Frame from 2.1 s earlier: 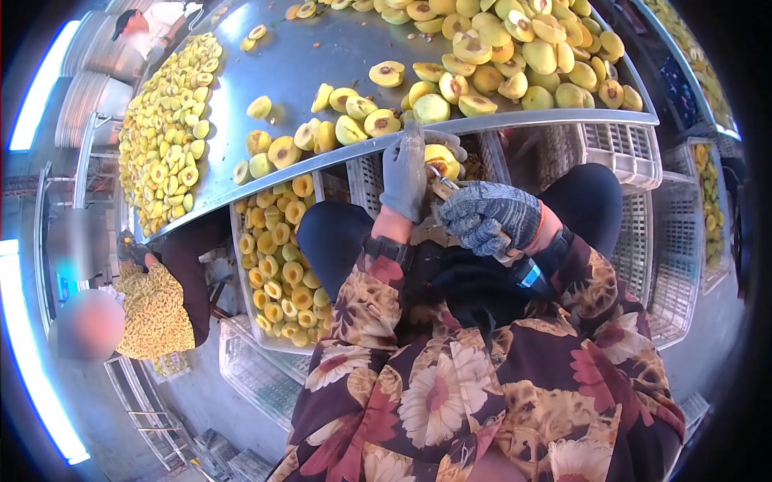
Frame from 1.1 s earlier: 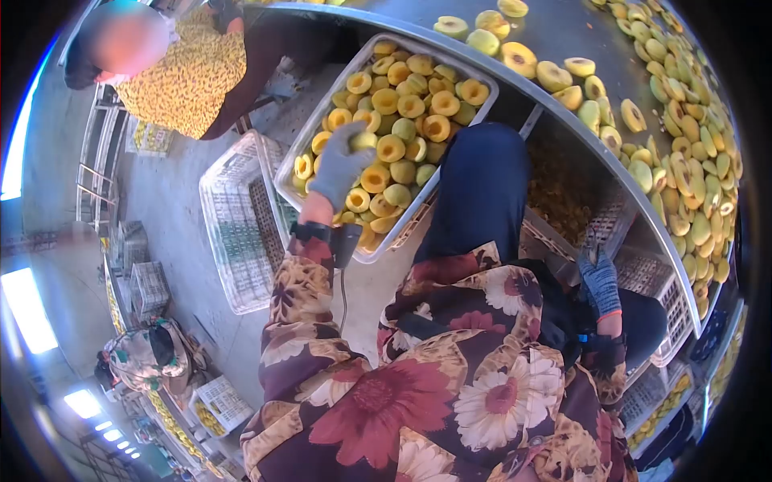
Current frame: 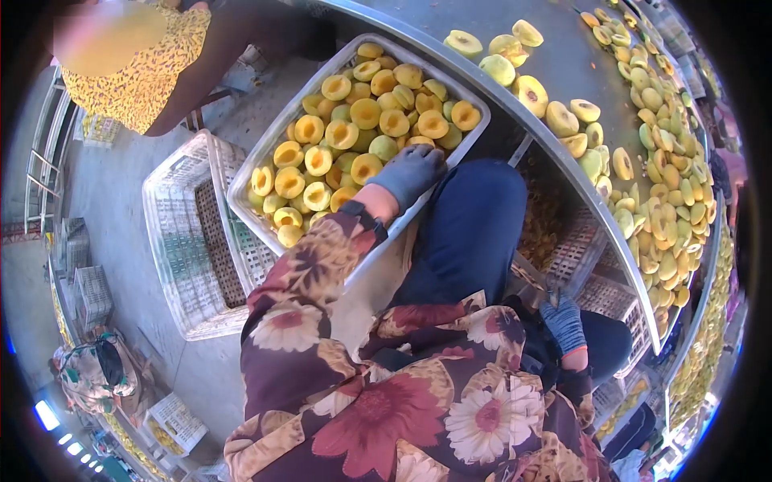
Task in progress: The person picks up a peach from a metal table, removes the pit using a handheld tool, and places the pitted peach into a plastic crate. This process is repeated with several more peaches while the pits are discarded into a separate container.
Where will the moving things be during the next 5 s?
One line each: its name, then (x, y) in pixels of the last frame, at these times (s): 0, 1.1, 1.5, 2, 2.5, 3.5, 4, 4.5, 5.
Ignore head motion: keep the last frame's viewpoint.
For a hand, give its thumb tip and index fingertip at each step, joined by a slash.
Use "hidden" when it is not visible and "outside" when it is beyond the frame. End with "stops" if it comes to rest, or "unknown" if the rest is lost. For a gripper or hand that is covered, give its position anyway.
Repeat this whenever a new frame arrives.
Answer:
metal pitting tool: (554, 296) (551, 297) (552, 299) (552, 297) (538, 281) (539, 290) (542, 290) (559, 294) (575, 307)
left hand: (428, 180)/(441, 170) (432, 162)/(446, 160) (440, 161)/(439, 158) (454, 146)/(459, 116) (432, 140)/(427, 111) (392, 82)/(369, 65) (324, 67)/(318, 60) (632, 129)/(626, 116) (644, 195)/(642, 177)
right hand: (544, 304)/(553, 287) (542, 305)/(550, 293) (542, 307)/(549, 292) (541, 307)/(551, 294) (535, 292)/(542, 280) (531, 297)/(538, 290) (534, 296)/(539, 292) (551, 308)/(555, 298) (572, 316)/(573, 310)

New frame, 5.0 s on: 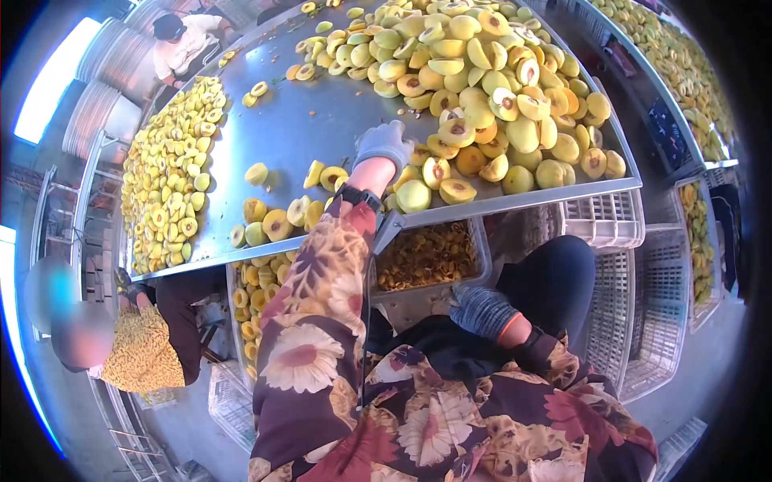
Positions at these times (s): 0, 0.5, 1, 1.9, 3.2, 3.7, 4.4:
metal pitting tool: (454, 296) (457, 276) (406, 262) (412, 271) (405, 284) (403, 287) (392, 289)
yellow peach half: (419, 153) (401, 154) (371, 258) (364, 256) (376, 282) (379, 283) (382, 265)
left hand: (410, 146)/(400, 132) (407, 156)/(401, 139) (375, 256)/(368, 234) (338, 251)/(364, 225) (337, 251)/(385, 250) (345, 249)/(388, 253) (352, 233)/(393, 245)
right hand: (451, 309)/(459, 298) (450, 290)/(454, 279) (389, 274)/(394, 259) (400, 285)/(403, 269) (403, 302)/(415, 282) (402, 308)/(411, 285) (407, 303)/(400, 313)

